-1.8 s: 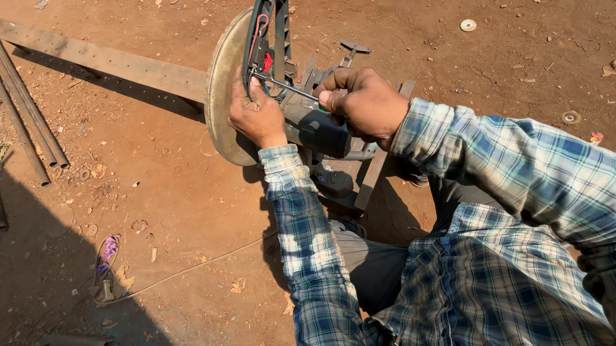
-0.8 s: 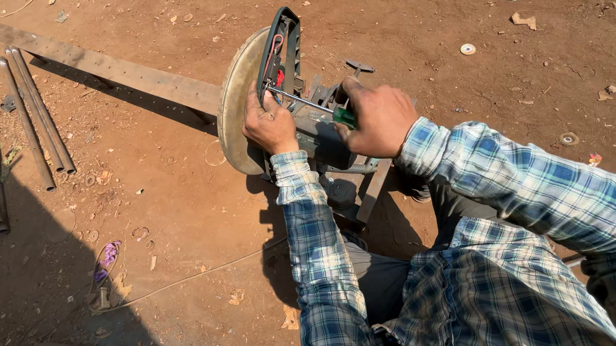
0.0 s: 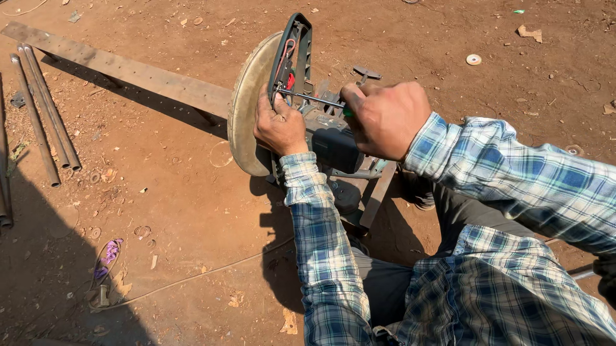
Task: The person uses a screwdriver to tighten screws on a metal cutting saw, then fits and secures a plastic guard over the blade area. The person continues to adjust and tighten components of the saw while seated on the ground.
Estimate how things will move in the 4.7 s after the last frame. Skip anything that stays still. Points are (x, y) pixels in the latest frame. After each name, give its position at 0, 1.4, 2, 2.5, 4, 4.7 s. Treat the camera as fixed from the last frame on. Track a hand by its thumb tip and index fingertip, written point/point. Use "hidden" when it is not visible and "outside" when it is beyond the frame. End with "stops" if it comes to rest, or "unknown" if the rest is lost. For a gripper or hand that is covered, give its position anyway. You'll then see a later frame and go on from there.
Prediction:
green-handled screwdriver: (332, 104) (329, 110) (335, 124) (429, 122) (427, 138) (431, 137)
left hand: (277, 97)/(265, 87) (277, 97)/(265, 87) (276, 101)/(264, 89) (295, 116)/(261, 78) (297, 106)/(276, 82) (313, 122)/(268, 88)
right hand: (353, 124)/(353, 96) (338, 124)/(342, 103) (339, 116)/(339, 123) (440, 131)/(434, 133) (434, 148)/(435, 147) (437, 151)/(438, 142)

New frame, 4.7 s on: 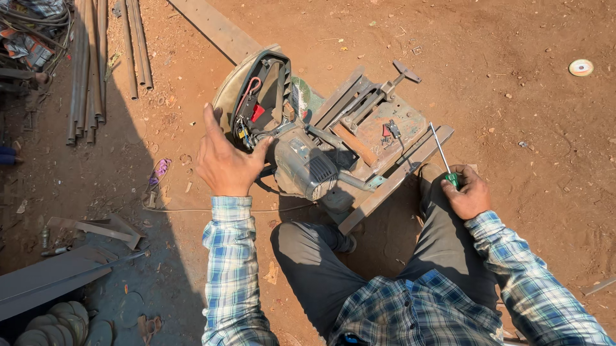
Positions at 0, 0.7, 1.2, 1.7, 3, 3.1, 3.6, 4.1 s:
green-handled screwdriver: (446, 163) (397, 173) (281, 159) (253, 147) (253, 134) (252, 136) (249, 130) (232, 134)
left hand: (266, 142)/(209, 110) (288, 243)/(275, 234) (223, 156)/(177, 137) (219, 127)/(189, 107) (223, 128)/(191, 102) (222, 130)/(187, 105) (225, 176)/(205, 162) (208, 104)/(207, 82)
right hand: (443, 183)/(452, 171) (406, 199)/(419, 183) (300, 178)/(301, 161) (276, 168)/(265, 146) (264, 152)/(284, 142) (268, 155)/(277, 132) (273, 150)/(276, 137) (259, 166)/(239, 138)

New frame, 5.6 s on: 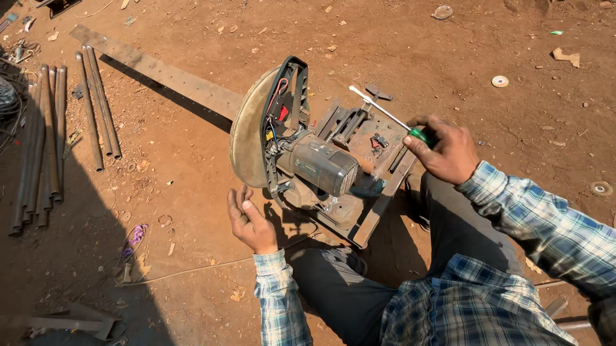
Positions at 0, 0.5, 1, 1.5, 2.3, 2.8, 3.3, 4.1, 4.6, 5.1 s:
green-handled screwdriver: (397, 120) (463, 123) (440, 138) (453, 131) (451, 131) (402, 153) (387, 162) (385, 167) (397, 171) (393, 171)
left hand: (250, 201)/(236, 190) (342, 262)/(326, 249) (344, 256)/(331, 246) (348, 260)/(338, 252) (340, 275)/(331, 259) (341, 264)/(331, 253) (342, 267)/(333, 255) (339, 267)/(330, 256) (346, 271)/(335, 258) (344, 272)/(332, 259)
right hand: (407, 141)/(412, 126) (452, 145)/(459, 145) (436, 156)/(437, 155) (447, 152)/(448, 149) (453, 146)/(451, 142) (415, 166)/(411, 157) (403, 176)/(400, 169) (396, 177)/(399, 169) (401, 172)/(404, 162) (411, 169)/(412, 160)

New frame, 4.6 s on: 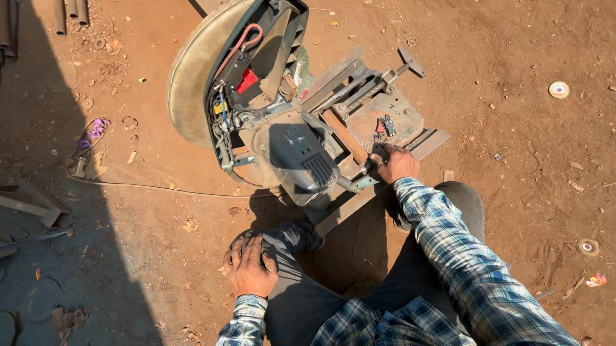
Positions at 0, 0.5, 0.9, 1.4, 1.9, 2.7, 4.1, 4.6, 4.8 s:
left hand: (265, 253)/(259, 235) (263, 253)/(256, 235) (254, 241)/(247, 228) (201, 96)/(194, 77) (206, 93)/(199, 76) (216, 91)/(206, 78) (227, 105)/(209, 83) (222, 103)/(212, 81) (224, 105)/(215, 82)
right hand: (372, 156)/(382, 144) (384, 156)/(392, 145) (418, 158)/(422, 148) (430, 162)/(433, 156) (419, 156)/(422, 153) (222, 86)/(210, 49) (269, 74)/(246, 32) (241, 90)/(223, 49) (235, 83)/(227, 55)

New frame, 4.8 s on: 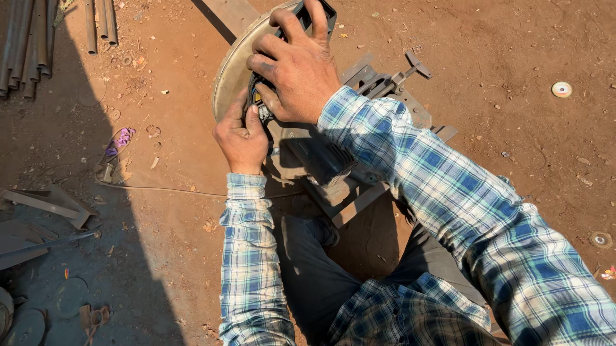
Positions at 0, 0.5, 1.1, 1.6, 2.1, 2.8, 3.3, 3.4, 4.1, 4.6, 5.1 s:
left hand: (253, 108)/(246, 87) (251, 110)/(245, 94) (254, 101)/(247, 91) (254, 103)/(246, 91) (248, 113)/(233, 99) (298, 242)/(287, 225) (288, 248)/(280, 235) (283, 247)/(275, 234) (286, 243)/(277, 230) stops
right hand: (265, 87)/(259, 63) (262, 87)/(257, 66) (261, 89)/(257, 67) (262, 83)/(260, 67) (350, 101)/(356, 64) (440, 183)/(447, 171) (447, 196)/(459, 188) (443, 190)/(456, 184) (435, 186)/(444, 178) (391, 195)/(390, 175) (372, 199)/(366, 176)

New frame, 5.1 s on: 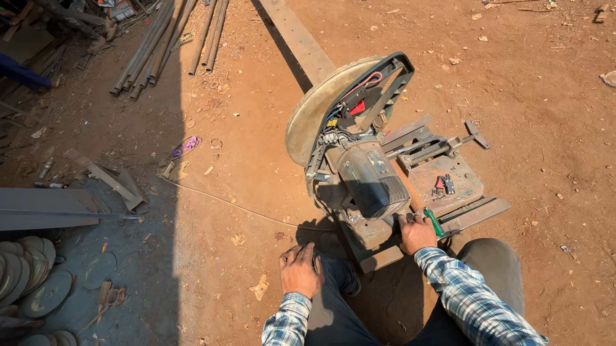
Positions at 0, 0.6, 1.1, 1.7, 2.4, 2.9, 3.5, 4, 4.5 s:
grey plastic handle cover: (399, 213) (401, 212) (427, 176) (439, 227) (397, 215) (402, 244) (408, 243) (407, 242) (415, 260)
left hand: (318, 258)/(310, 243) (317, 253)/(311, 238) (316, 249)/(312, 238) (413, 256)/(416, 226) (370, 232)/(377, 214) (396, 234)/(383, 233) (401, 233)/(388, 216) (396, 248)/(386, 215) (358, 242)/(359, 219)
right hand: (404, 242)/(402, 219) (420, 248)/(418, 218) (422, 252)/(435, 232) (409, 301)/(420, 272) (460, 270)/(471, 247) (427, 260)/(429, 241) (427, 258)/(423, 244) (427, 259)/(429, 245) (419, 283)/(426, 273)

